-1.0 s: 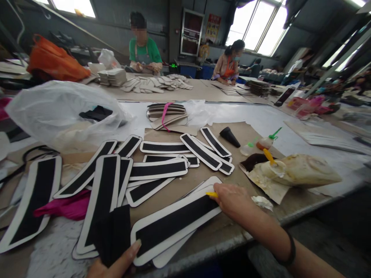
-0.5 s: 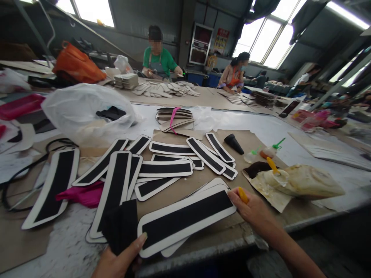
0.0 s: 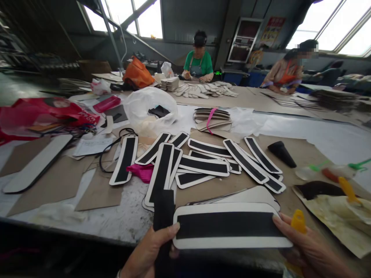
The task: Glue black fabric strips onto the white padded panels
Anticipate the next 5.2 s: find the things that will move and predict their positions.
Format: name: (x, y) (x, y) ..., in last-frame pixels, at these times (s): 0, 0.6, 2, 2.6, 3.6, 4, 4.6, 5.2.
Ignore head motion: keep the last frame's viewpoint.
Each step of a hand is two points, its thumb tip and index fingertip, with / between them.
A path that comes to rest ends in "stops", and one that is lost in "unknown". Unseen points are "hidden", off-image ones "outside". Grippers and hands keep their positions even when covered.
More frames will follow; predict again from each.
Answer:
yellow-handled glue brush: (297, 236) (272, 222) (310, 220) (323, 228) (228, 235) (236, 240) (283, 239) (220, 209)
bundle of black fabric strips: (163, 216) (159, 216) (176, 211) (172, 210) (185, 221) (191, 224) (170, 221) (173, 209)
white padded panel with black strip: (231, 226) (136, 157) stops
black fabric strip: hidden hidden hidden hidden (208, 211) (213, 215) (258, 239) (224, 222)
left hand: (181, 224)/(178, 230) (178, 223)/(174, 235) (197, 224)/(189, 216) (197, 222)/(189, 224) (213, 238)/(214, 229) (221, 243)/(219, 237) (198, 229)/(191, 231) (196, 219)/(191, 220)
right hand: (270, 216)/(276, 232) (287, 199)/(257, 209) (296, 212)/(293, 209) (308, 218)/(304, 215) (207, 226)/(211, 230) (215, 225)/(218, 234) (246, 231)/(256, 244) (212, 212)/(217, 220)

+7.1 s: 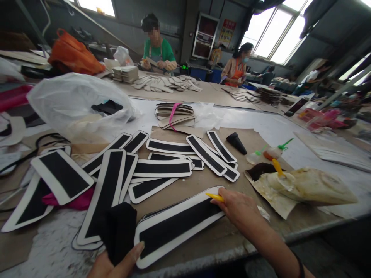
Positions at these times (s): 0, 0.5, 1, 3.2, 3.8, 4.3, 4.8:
yellow-handled glue brush: (232, 203) (235, 201) (244, 211) (255, 219) (252, 236) (196, 234) (189, 234)
bundle of black fabric strips: hidden hidden (108, 241) outside (111, 240) (119, 235) (119, 236)
white padded panel: (181, 225) (181, 225) (180, 233) (87, 186) (70, 187) stops
black fabric strip: (181, 225) (181, 225) (184, 228) (90, 186) (70, 187) stops
right hand: (216, 199)/(221, 202) (221, 194)/(225, 199) (225, 201)/(230, 212) (233, 206)/(231, 211) (260, 218)/(234, 223) (188, 230)/(187, 230) (180, 228)/(184, 230)

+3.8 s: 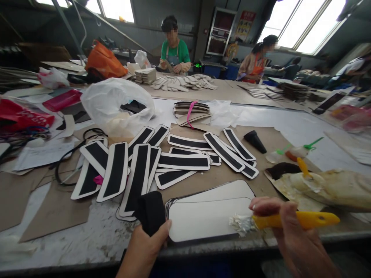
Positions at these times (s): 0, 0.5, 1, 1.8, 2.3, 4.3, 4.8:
yellow-handled glue brush: (278, 221) (223, 214) (216, 214) (268, 207) (235, 232) (193, 234) (222, 231)
left hand: (173, 217)/(168, 233) (176, 215)/(173, 227) (174, 219)/(172, 230) unknown
right hand: (287, 204)/(259, 210) (216, 209)/(213, 211) (209, 208)/(210, 212) (256, 206)/(253, 200) (226, 227)/(220, 220) (160, 240)/(177, 239) unknown

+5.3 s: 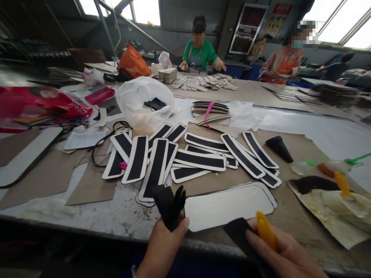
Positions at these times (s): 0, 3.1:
yellow-handled glue brush: (267, 236) (293, 219)
white padded panel: (228, 208) (224, 215)
black fabric strip: (246, 243) (220, 215)
left hand: (190, 217)/(184, 216) (186, 212)/(177, 224)
right hand: (243, 231)/(243, 244) (272, 200)/(275, 214)

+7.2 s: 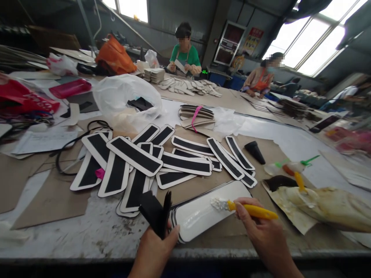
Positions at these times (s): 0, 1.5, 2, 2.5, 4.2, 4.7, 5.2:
yellow-handled glue brush: (243, 208) (204, 239) (211, 233) (227, 221) (249, 196) (261, 198) (271, 203)
bundle of black fabric strips: (157, 213) hidden (163, 226) (148, 254) hidden hidden (154, 242)
white padded panel: (212, 210) (212, 210) (212, 210) (212, 210) (212, 210) (212, 210) (221, 211)
black fabric strip: hidden hidden (191, 217) (219, 237) (204, 213) (206, 213) (217, 211)
right hand: (239, 205)/(236, 205) (183, 232)/(190, 248) (196, 217)/(197, 222) (211, 221)/(223, 232) (236, 191)/(240, 193) (249, 188)/(250, 194) (249, 189)/(258, 197)

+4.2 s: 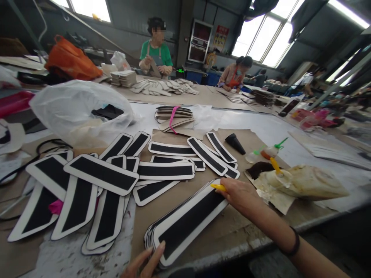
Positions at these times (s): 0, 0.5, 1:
yellow-handled glue brush: (232, 192) (242, 191) (251, 196)
white padded panel: (190, 221) (190, 221) (199, 221)
black fabric strip: (190, 221) (192, 220) (199, 219)
right hand: (220, 190)/(223, 191) (231, 184)/(232, 189) (229, 187)/(239, 192)

